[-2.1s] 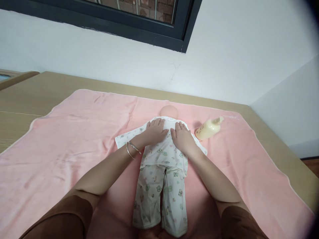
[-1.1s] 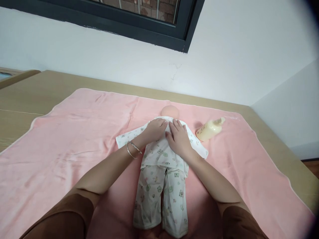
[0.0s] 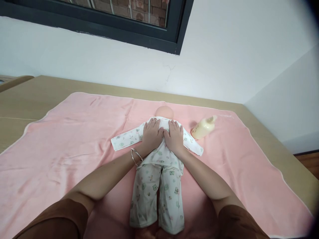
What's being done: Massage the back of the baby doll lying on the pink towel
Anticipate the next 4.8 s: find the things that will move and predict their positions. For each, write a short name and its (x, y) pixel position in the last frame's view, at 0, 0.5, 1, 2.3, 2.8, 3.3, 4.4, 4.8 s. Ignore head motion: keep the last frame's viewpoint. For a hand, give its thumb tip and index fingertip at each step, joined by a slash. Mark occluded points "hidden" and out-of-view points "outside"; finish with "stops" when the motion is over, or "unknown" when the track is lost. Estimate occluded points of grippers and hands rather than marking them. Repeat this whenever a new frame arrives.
baby doll in white patterned pajamas: (160, 156) (161, 155) (161, 154) (150, 171) (150, 171) (150, 171) (161, 157) (161, 156)
left hand: (161, 128)/(161, 120) (161, 128)/(161, 121) (180, 128)/(179, 120) (163, 115)/(184, 116) (196, 181)/(202, 139) (194, 185)/(197, 143) (155, 121)/(160, 118) (157, 122)/(160, 118)
right hand: (166, 129)/(169, 122) (165, 128)/(169, 121) (179, 124)/(175, 119) (146, 166)/(158, 132) (171, 207)/(177, 166) unknown

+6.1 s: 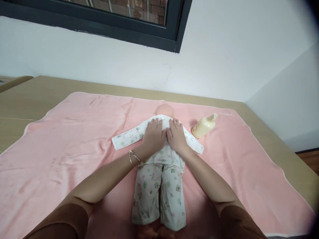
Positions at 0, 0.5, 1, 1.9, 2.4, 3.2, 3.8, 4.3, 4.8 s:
left hand: (163, 130)/(162, 121) (164, 130)/(160, 121) (163, 130)/(161, 124) (162, 128)/(161, 120) (163, 128)/(162, 120) (163, 128)/(162, 120) (161, 129)/(162, 124) (163, 134)/(164, 126) (163, 135)/(164, 130)
right hand: (168, 129)/(170, 121) (169, 129)/(171, 122) (170, 128)/(170, 124) (167, 127)/(170, 120) (167, 128)/(169, 120) (169, 128)/(169, 120) (169, 131)/(170, 123) (167, 134)/(167, 125) (166, 136)/(166, 127)

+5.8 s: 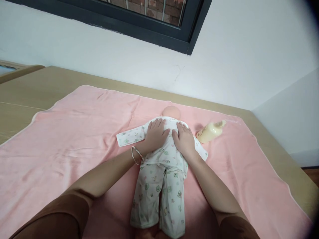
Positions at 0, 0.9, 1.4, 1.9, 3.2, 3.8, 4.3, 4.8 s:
left hand: (167, 129)/(165, 121) (169, 133)/(166, 124) (168, 135)/(168, 127) (167, 138)/(170, 131) (163, 123)/(168, 122) (165, 125)/(169, 123) (186, 166)/(189, 154) (201, 117)/(213, 123)
right hand: (174, 130)/(176, 124) (174, 130)/(176, 123) (173, 135)/(175, 126) (171, 138)/(172, 128) (167, 136)/(168, 124) (168, 136)/(167, 125) (191, 156)/(183, 139) (225, 128)/(218, 119)

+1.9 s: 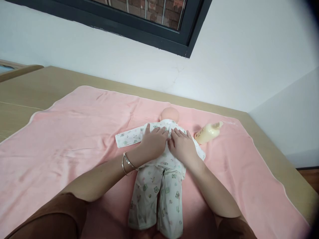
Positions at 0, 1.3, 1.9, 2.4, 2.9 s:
left hand: (166, 139)/(169, 132) (162, 124)/(167, 123) (164, 126)/(167, 124) (184, 166)/(187, 154) (199, 119)/(210, 124)
right hand: (170, 138)/(171, 129) (166, 136)/(167, 125) (167, 136)/(166, 125) (189, 157)/(181, 140) (222, 129)/(216, 120)

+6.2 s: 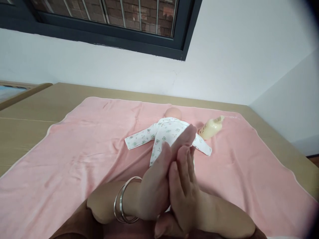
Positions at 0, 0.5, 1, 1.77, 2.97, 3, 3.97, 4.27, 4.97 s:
right hand: (143, 225)/(169, 166) (165, 213)/(203, 160) (152, 186)/(163, 144) (175, 145)/(187, 121) (169, 141)/(165, 130) (169, 141)/(163, 132) (175, 132)/(177, 123) (177, 135)/(176, 130) (177, 133)/(178, 125)

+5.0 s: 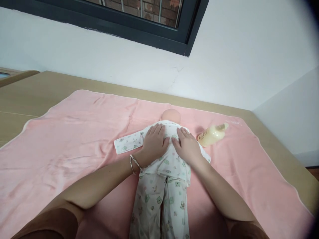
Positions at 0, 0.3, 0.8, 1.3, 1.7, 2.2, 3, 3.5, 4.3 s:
left hand: (168, 138)/(167, 128) (168, 139)/(171, 134) (167, 138)/(166, 128) (167, 138)/(166, 127) (168, 139)/(168, 126) (170, 143)/(170, 137) (169, 137)/(166, 127) (167, 148)/(169, 137) (169, 140)/(169, 129)
right hand: (173, 138)/(176, 129) (173, 139)/(174, 130) (177, 136)/(177, 128) (177, 136)/(177, 128) (176, 136)/(176, 126) (174, 145)/(172, 135) (174, 137)/(177, 128) (172, 147)/(173, 136) (174, 137)/(177, 128)

